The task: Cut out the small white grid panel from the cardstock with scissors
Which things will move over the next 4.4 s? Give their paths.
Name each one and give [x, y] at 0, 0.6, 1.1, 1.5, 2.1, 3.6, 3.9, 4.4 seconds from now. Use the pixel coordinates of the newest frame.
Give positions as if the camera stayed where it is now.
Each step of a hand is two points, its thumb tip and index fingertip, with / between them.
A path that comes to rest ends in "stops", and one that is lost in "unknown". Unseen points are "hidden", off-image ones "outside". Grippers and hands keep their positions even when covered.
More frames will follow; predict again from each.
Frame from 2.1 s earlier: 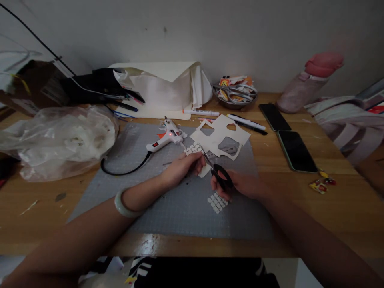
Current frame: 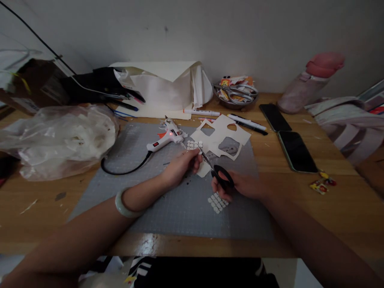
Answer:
small white grid panel: [194, 146] [194, 150] [197, 153] [197, 154] [195, 151] [196, 153] stops
left hand: [199, 149]/[200, 163] [202, 152]/[203, 166] [205, 154]/[205, 170] [206, 155]/[206, 172] [203, 152]/[206, 169] [203, 161]/[194, 174] [204, 160]/[194, 174] [199, 151]/[197, 168]

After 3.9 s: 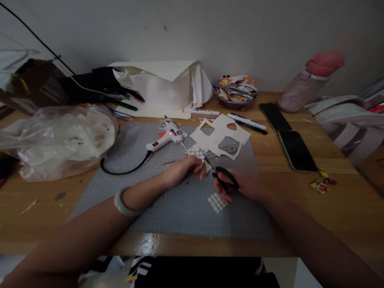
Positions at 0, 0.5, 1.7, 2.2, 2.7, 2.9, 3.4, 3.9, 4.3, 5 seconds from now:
left hand: [203, 160]/[194, 174] [198, 150]/[196, 168] [203, 161]/[201, 175] [203, 163]/[204, 172] [204, 162]/[206, 167] [202, 159]/[201, 162] [201, 156]/[197, 164] [204, 159]/[200, 169] [204, 159]/[200, 170] [199, 159]/[194, 172]
right hand: [215, 172]/[220, 193] [216, 170]/[220, 192] [215, 170]/[219, 191] [218, 165]/[222, 185] [220, 166]/[219, 188] [216, 175]/[219, 188] [214, 174]/[221, 191] [215, 175]/[221, 193] [215, 177]/[221, 193] [213, 179]/[221, 193]

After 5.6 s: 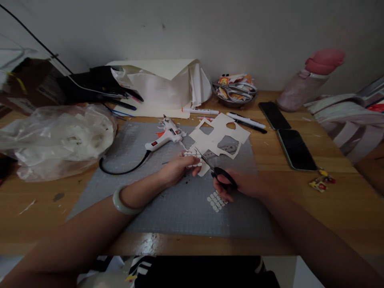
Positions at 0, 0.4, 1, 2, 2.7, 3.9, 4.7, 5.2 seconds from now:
black-handled scissors: [216, 173] [215, 172] [214, 172] [213, 174] [219, 161] [238, 135] [238, 146] hidden
small white grid panel: [193, 158] [194, 158] [202, 160] [206, 159] [207, 157] [216, 170] [217, 181] [219, 181]
left hand: [201, 161]/[193, 174] [200, 159]/[195, 172] [209, 158]/[203, 175] [208, 157]/[202, 178] [209, 158]/[204, 177] [217, 172]/[206, 176] [216, 197]/[199, 188] [216, 191]/[203, 189]
right hand: [212, 177]/[220, 193] [212, 175]/[221, 192] [211, 172]/[215, 190] [211, 175]/[212, 191] [213, 166]/[215, 176] [233, 142]/[235, 135] [237, 143]/[233, 139] [185, 101]/[176, 102]

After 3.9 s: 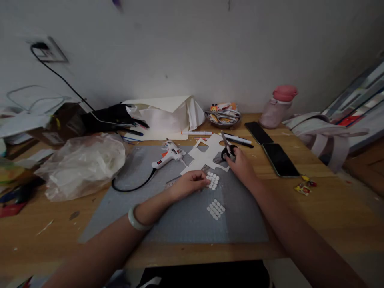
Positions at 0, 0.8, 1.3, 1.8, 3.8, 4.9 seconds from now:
small white grid panel: [212, 181] [214, 192] [217, 191] [218, 190] [213, 193] [213, 193]
thin white fabric sheet: hidden hidden hidden hidden [204, 122] [203, 131]
left hand: [213, 181]/[204, 186] [215, 207]/[199, 199] [215, 201]/[203, 201] [214, 198]/[206, 202] [187, 110]/[187, 103] [191, 108]/[192, 109]
right hand: [226, 157]/[227, 150] [229, 157]/[226, 153] [184, 127]/[177, 127] [167, 116]/[163, 118] [202, 111]/[204, 110] [196, 113]/[193, 116]

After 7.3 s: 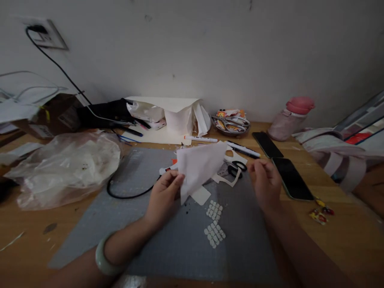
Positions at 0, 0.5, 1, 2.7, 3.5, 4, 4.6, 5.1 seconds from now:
small white grid panel: [214, 211] [213, 210] [211, 222] [258, 160] [296, 152] [268, 161] [242, 169] [242, 165]
thin white fabric sheet: [199, 166] [195, 175] [189, 192] [230, 185] [252, 173] [246, 196] [238, 230] [235, 220]
left hand: [187, 176]/[182, 182] [192, 186]/[189, 183] [186, 181]/[183, 191] [197, 187]/[196, 179] [209, 206]/[204, 205] [210, 210]/[205, 212] [205, 198]/[197, 203] [206, 209]/[202, 213]
right hand: [256, 162]/[251, 169] [214, 214]/[216, 206] [209, 220]/[211, 221] [256, 159]/[256, 164] [294, 150]/[288, 153] unknown

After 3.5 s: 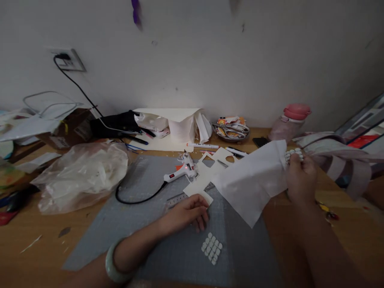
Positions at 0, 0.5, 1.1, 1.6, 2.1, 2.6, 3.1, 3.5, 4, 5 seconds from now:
small white grid panel: [294, 156] [268, 165] [242, 174] [243, 170] [258, 163] [276, 157] [209, 218] [205, 227] [205, 233] [209, 233]
thin white fabric sheet: [253, 178] [248, 201] [241, 235] [238, 225] [242, 222] [242, 223] [244, 221] [241, 215] stops
left hand: [211, 210]/[206, 209] [212, 213]/[207, 216] [207, 202]/[200, 207] [208, 213]/[204, 218] [208, 228]/[214, 220] [208, 227]/[214, 220] [196, 217]/[211, 210] [195, 215]/[213, 208] [208, 218]/[213, 210] [205, 216]/[212, 206]

